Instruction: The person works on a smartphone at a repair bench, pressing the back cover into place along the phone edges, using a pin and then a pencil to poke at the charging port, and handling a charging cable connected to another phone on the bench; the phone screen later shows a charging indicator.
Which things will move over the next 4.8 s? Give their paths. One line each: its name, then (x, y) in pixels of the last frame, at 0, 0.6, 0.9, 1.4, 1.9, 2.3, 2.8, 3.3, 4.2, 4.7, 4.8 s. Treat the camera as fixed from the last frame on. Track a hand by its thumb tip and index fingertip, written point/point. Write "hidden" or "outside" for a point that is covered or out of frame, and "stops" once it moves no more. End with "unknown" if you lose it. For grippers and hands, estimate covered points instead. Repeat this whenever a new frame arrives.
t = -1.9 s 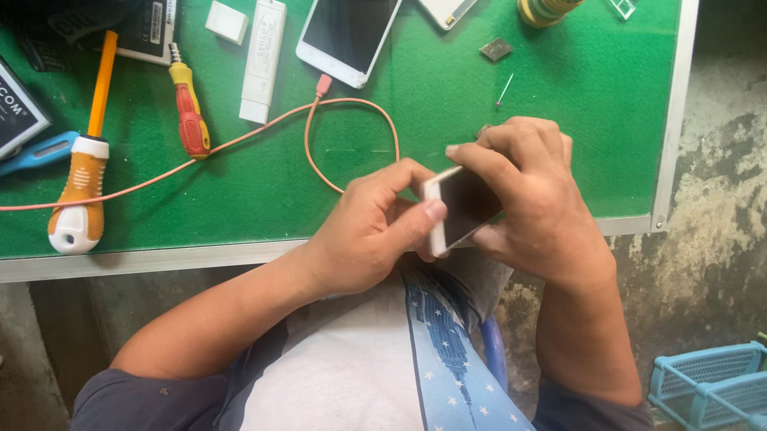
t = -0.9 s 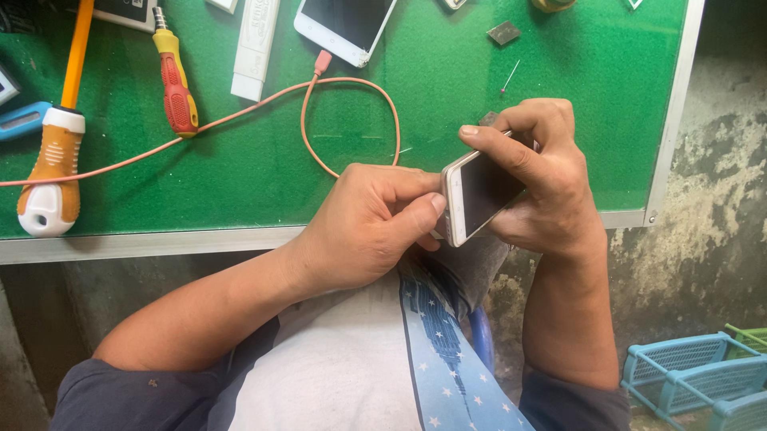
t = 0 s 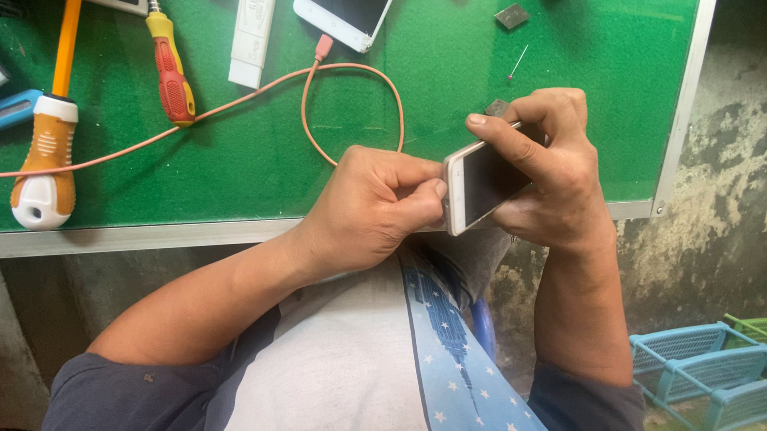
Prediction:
white and gold smartphone: (489, 180) (495, 178) (494, 180) (498, 179) (504, 185) (452, 195) (440, 184) (437, 173) (425, 165) (340, 221) (326, 226)
orange pencil-like screwdriver shaft: (66, 46) (66, 46) (66, 46) (66, 46) (66, 46) (66, 46) (66, 46) (66, 46) (66, 46) (65, 30) (70, 58)
left hand: (443, 187)/(468, 195) (443, 185)/(468, 186) (449, 179)/(458, 199) (465, 168)/(471, 200) (468, 176)/(487, 192) (471, 252)/(446, 123) (464, 251)/(440, 123) (463, 244)/(437, 118) (456, 232)/(402, 99) (376, 277)/(290, 172) (364, 275)/(274, 174)
right hand: (469, 173)/(469, 120) (479, 174)/(487, 119) (476, 184)/(490, 122) (464, 202)/(485, 118) (464, 208)/(488, 122) (436, 258)/(464, 145) (582, 46)/(610, 17) (609, 16)/outside (475, 24)/outside (160, 85)/(63, 25) (108, 61)/(60, 33)

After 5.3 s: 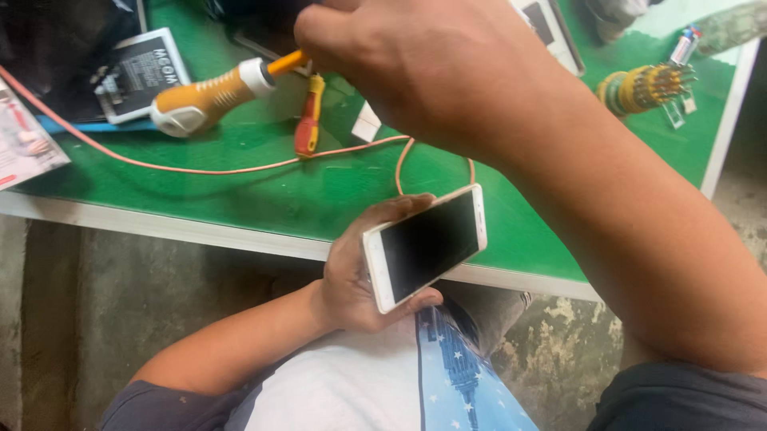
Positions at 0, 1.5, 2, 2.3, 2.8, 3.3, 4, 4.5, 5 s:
white and gold smartphone: (425, 248) (425, 233) (403, 241) (356, 207) (343, 199) (337, 186) (513, 269) (510, 261) (509, 263)
orange pencil-like screwdriver shaft: (290, 61) hidden (369, 61) hidden hidden hidden (730, 257) (714, 267) (640, 228)
orange and white screwdriver handle: (210, 99) hidden (282, 79) (225, 64) (247, 93) (231, 112) stops
blue headlamp with black strap: (258, 17) hidden (284, 48) stops
left hand: (435, 300)/(404, 202) (431, 285)/(406, 192) (399, 301)/(383, 182) (353, 260)/(330, 146) (343, 254)/(313, 144) (348, 239)/(309, 132) (514, 316)/(541, 211) (519, 305)/(533, 206) (521, 304)/(535, 206)

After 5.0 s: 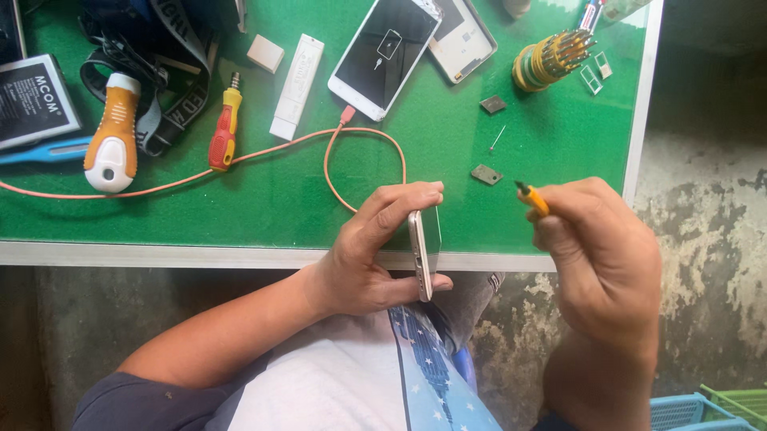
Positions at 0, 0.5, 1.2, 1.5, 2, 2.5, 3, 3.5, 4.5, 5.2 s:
orange pencil-like screwdriver shaft: (535, 200) (648, 260) (575, 251) (571, 249) (569, 263) (569, 274) (565, 233) (539, 268) (561, 236) (575, 255)
right hand: (551, 208)/(540, 188) (611, 283)/(598, 236) (482, 256)/(493, 242) (477, 248)/(490, 232) (466, 249)/(476, 241) (459, 244)/(464, 235) (453, 229)/(457, 214) (445, 236)/(442, 226) (461, 227)/(472, 216) (470, 249)/(485, 245)

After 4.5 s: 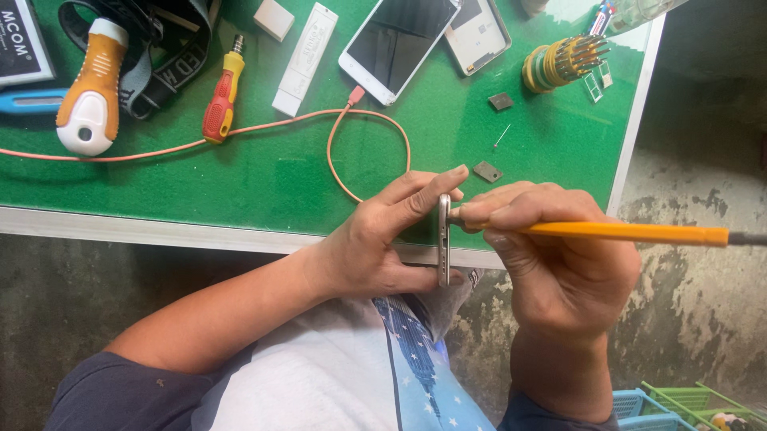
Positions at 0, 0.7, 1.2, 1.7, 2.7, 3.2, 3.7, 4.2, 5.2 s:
white and gold smartphone: (443, 239) (447, 238) (446, 237) (454, 228) (454, 223) (443, 219) (441, 223) (441, 220) (447, 221)
orange pencil-like screwdriver shaft: (605, 232) (619, 252) (608, 238) (634, 217) (650, 200) (589, 158) (568, 138) stops
left hand: (452, 284)/(459, 173) (450, 280)/(463, 177) (448, 278)/(462, 177) (458, 263)/(464, 166) (459, 251)/(476, 170) (444, 250)/(475, 167) (436, 254)/(467, 168) (441, 250)/(463, 162) (449, 247)/(475, 163)
right hand: (491, 217)/(505, 207) (499, 240)/(516, 237) (488, 233)/(507, 227) (507, 219)/(524, 197) (542, 209)/(554, 192) (564, 180)/(570, 176) (566, 152)/(589, 145) (615, 91)/(627, 73) (588, 108)/(579, 106)

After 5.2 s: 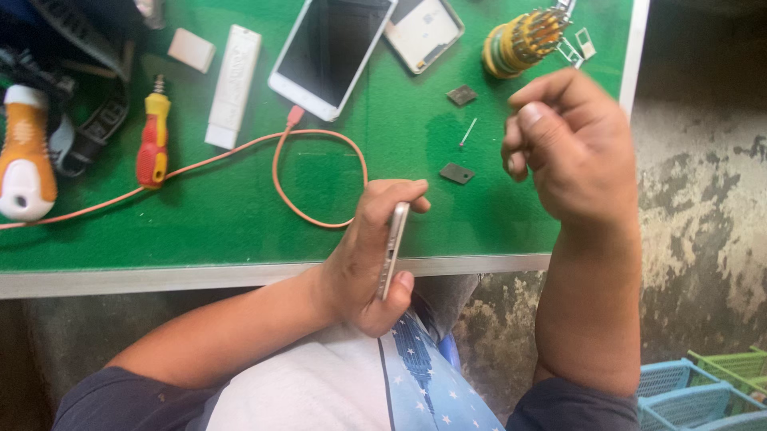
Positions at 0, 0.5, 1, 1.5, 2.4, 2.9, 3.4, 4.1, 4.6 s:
small silver screwdriver bit: hidden hidden (399, 274) (407, 260) hidden hidden hidden (395, 256) hidden
left hand: (404, 275)/(411, 187) (407, 274)/(402, 192) (403, 274)/(398, 197) (401, 273)/(400, 194) (416, 294)/(402, 196) (412, 289)/(400, 196) (408, 277)/(405, 196) (403, 275)/(406, 200) (405, 281)/(407, 200)
right hand: (530, 107)/(520, 106) (422, 279)/(415, 259) (420, 270)/(416, 258) (422, 256)/(418, 243) (447, 268)/(401, 246) (436, 262)/(396, 249) (431, 247)/(424, 245) (421, 247)/(411, 244) (438, 254)/(406, 248)

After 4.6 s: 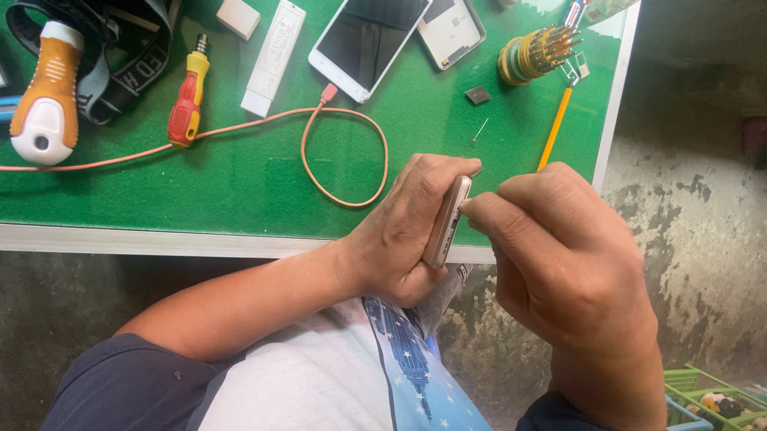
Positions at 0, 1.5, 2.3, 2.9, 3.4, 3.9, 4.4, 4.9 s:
white and gold smartphone: (448, 221) (421, 217) (482, 243) (490, 253) (490, 262) (491, 264) (538, 219) (575, 218)
left hand: (441, 250)/(463, 166) (413, 209)/(451, 163) (462, 231)/(488, 198) (466, 249)/(491, 240) (461, 268)/(479, 260) (457, 282)/(446, 280) (456, 252)/(481, 237) (489, 282)/(510, 253)
right hand: (498, 214)/(476, 202) (469, 202)/(470, 192) (466, 263)/(495, 184) (479, 263)/(497, 197) (480, 268)/(492, 217) (487, 275)/(492, 226) (511, 245)/(575, 191) (564, 213)/(637, 181)

